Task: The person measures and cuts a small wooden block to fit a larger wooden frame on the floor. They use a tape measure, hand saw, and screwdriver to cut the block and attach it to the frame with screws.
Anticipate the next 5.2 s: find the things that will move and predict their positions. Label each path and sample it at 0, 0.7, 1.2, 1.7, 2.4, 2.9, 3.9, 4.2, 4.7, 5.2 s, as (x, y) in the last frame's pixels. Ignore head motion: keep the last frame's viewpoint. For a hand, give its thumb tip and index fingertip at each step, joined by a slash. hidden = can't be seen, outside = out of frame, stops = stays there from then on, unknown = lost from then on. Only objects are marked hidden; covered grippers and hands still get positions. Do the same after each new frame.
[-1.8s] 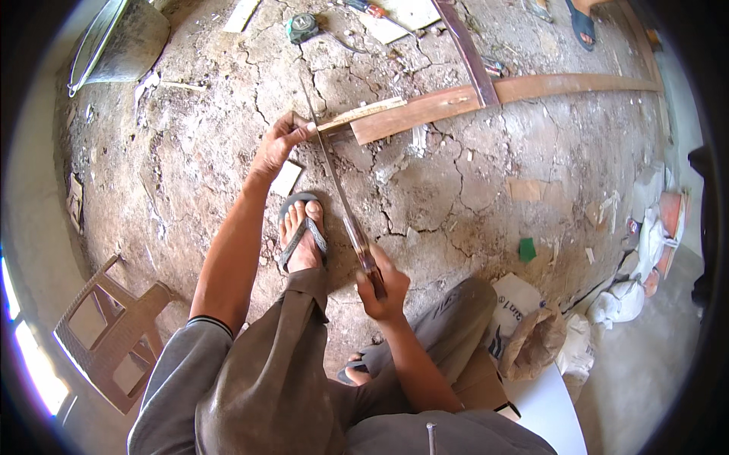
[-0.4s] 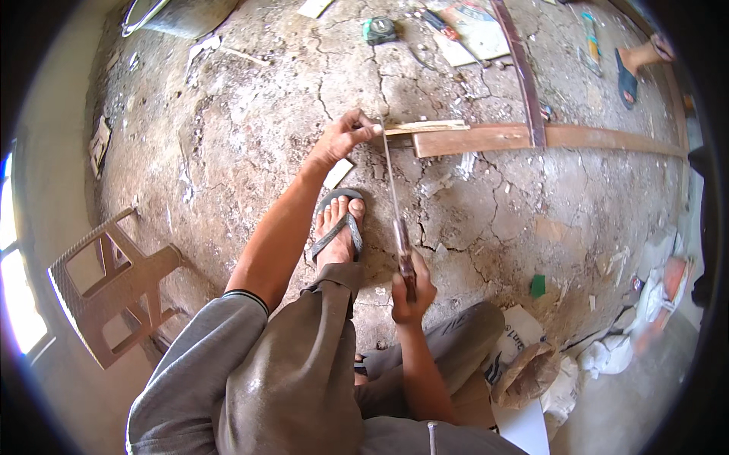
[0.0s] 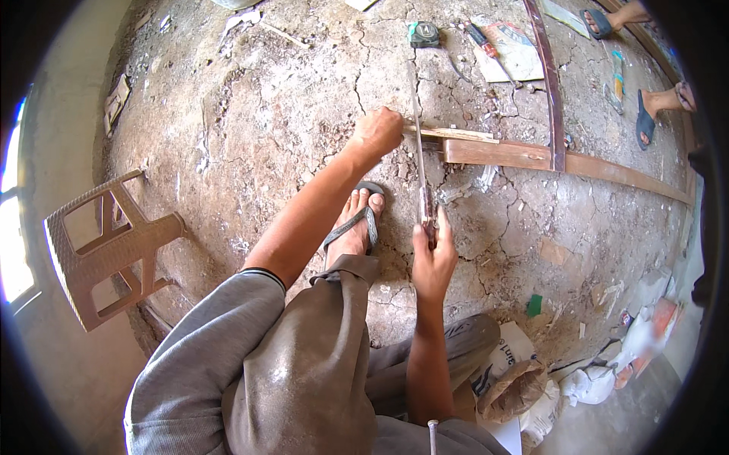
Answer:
hand saw with brown handle: (420, 159) (414, 214) (419, 196) (417, 207) (516, 258) (496, 238) (503, 242) stops
green and black tape measure: (425, 35) (425, 35) (425, 35) (425, 35) (425, 35) (425, 35) (372, 204) (360, 214) (365, 219) (378, 233)
left hand: (393, 132)/(391, 131) (398, 133)/(393, 131) (399, 134)/(393, 131) (399, 133)/(394, 130) (345, 167)/(337, 169) (403, 64)/(426, 33) (373, 220)/(396, 185) (355, 226)/(377, 199) (361, 229)/(381, 217) (378, 249)/(392, 219)
right hand: (414, 241)/(435, 220) (405, 280)/(422, 264) (414, 248)/(432, 231) (408, 270)/(424, 253) (467, 291)/(488, 287) (441, 273)/(454, 264) (402, 194)/(395, 190) (380, 210)/(377, 205) (384, 233)/(398, 209) (394, 231)/(398, 225)

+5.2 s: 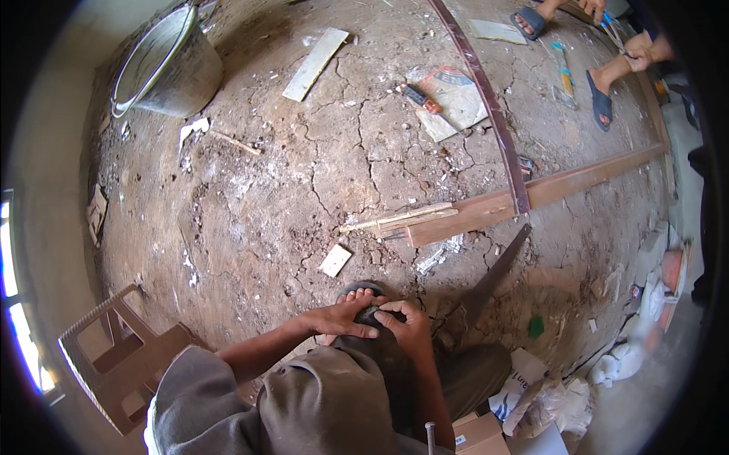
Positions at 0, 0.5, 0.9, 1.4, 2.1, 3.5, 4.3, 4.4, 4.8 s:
green and black tape measure: (367, 320) (337, 318) (292, 333) (328, 335) (373, 301) (284, 231) (203, 324) (196, 333) (175, 363)
left hand: (370, 333)/(378, 300) (343, 335)/(349, 317) (312, 328)/(314, 319) (342, 321)/(346, 316) (405, 283)/(403, 283) (294, 231)/(294, 231) (171, 358)/(172, 365) (168, 361)/(170, 368) (168, 330)/(170, 334)
right hand: (380, 315)/(384, 308) (438, 297)/(440, 293) (574, 283)/(576, 278) (488, 273)/(479, 261) (554, 225)/(548, 219) (631, 182)/(629, 180) (308, 197)/(297, 209) (329, 183)/(317, 195) (415, 134)/(408, 134)

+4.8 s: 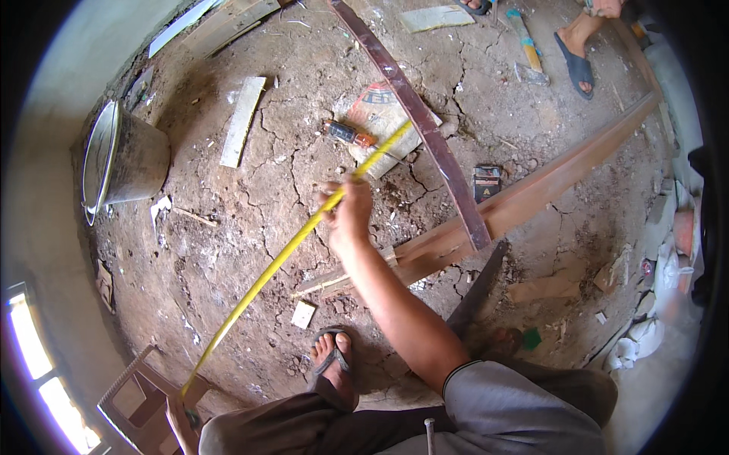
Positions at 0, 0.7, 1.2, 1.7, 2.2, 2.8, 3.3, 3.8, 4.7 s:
green and black tape measure: (189, 416) (311, 272) (356, 248) (360, 229) (274, 304) (389, 241) (290, 299) (315, 289) (357, 253)
left hand: (186, 383)/(188, 385) (327, 249)/(332, 248) (379, 226)/(381, 229) (392, 218)/(396, 219) (279, 297)/(297, 282) (397, 224)/(412, 220) (305, 276)/(301, 278) (326, 267)/(322, 268) (384, 234)/(381, 234)
right hand: (351, 178)/(345, 177) (501, 136)/(507, 152) (500, 147)/(516, 148) (536, 136)/(528, 135) (563, 126)/(554, 121) (562, 129)/(556, 126) (598, 121)/(592, 115) (610, 119)/(607, 115) (599, 119)/(596, 116)

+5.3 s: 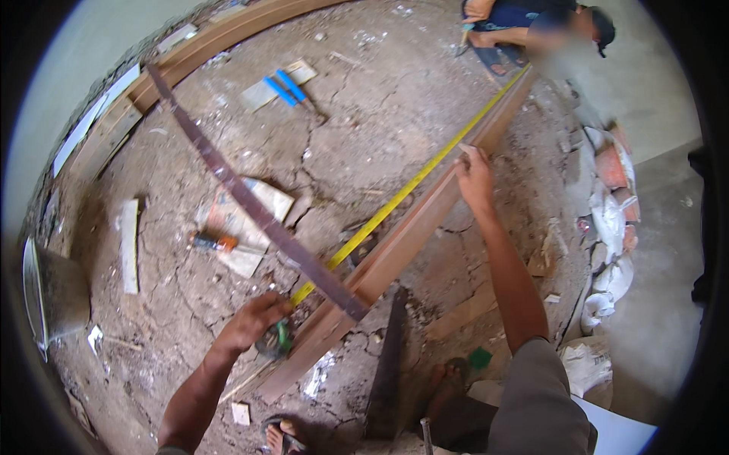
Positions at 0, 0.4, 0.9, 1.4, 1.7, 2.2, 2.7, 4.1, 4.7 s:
hand saw with brown handle: (388, 366) (388, 366) (388, 366) (388, 366) (388, 366) (388, 366) (388, 366) (402, 359) (396, 354)
green and black tape measure: (273, 338) (281, 344) (212, 429) (217, 433) (217, 434) (219, 440) (223, 439) (182, 338) (181, 330)
left hand: (281, 319)/(292, 314) (295, 317)/(297, 325) (216, 408)/(219, 408) (221, 410)/(225, 410) (222, 411)/(227, 411) (224, 417)/(232, 421) (226, 417)/(232, 421) (194, 333)/(185, 320) (189, 329)/(181, 318)
right hand: (458, 162)/(462, 148) (374, 233)/(369, 218) (313, 296)/(306, 285) (283, 341)/(278, 332) (270, 362)/(267, 356) (269, 373)/(270, 366) (262, 303)/(259, 294) (395, 423)/(376, 411) (384, 422)/(371, 412)

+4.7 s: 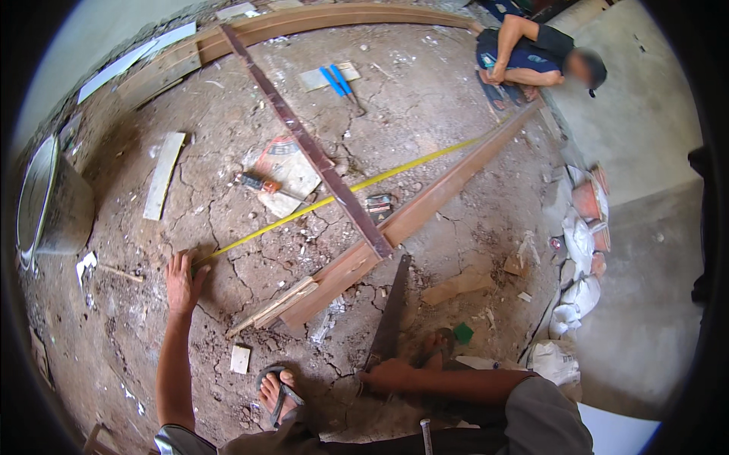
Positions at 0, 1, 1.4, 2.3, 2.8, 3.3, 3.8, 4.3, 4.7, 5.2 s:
hand saw with brown handle: (388, 324) (391, 328) (541, 262) (227, 286) (291, 372) (301, 371) (293, 362) (304, 387) (303, 383) (279, 350)
green and black tape measure: (194, 266) (182, 274) stops
left hand: (203, 266)/(196, 254) (184, 263)/(165, 248) (260, 334)/(257, 309) (257, 326)/(254, 313) (243, 309)/(248, 303) (254, 305)/(249, 309) (260, 307)/(247, 305) (249, 310)/(243, 306) stops
right hand: (375, 386)/(363, 377) (369, 397)/(365, 382) (530, 280)/(521, 283) (286, 369)/(277, 315) (337, 422)/(332, 398) (348, 429)/(346, 400) (327, 409)/(330, 387) (324, 413)/(325, 391) (323, 408)/(323, 390) (317, 397)/(318, 378)

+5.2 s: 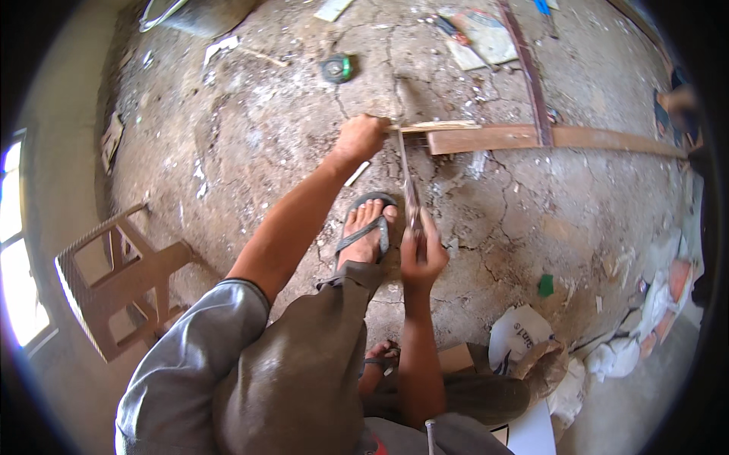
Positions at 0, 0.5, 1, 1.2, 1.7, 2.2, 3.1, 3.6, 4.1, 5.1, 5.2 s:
hand saw with brown handle: (406, 171) (407, 160) (413, 213) (407, 169) (410, 185) (405, 177) (412, 191) (409, 192) (407, 177) (406, 169) (408, 175)
right hand: (411, 240)/(424, 220) (415, 224)/(428, 203) (413, 250)/(429, 227) (401, 221)/(412, 199) (415, 229)/(424, 207) (413, 236)/(420, 217) (419, 253)/(427, 231) (416, 259)/(422, 238) (413, 240)/(421, 221) stops

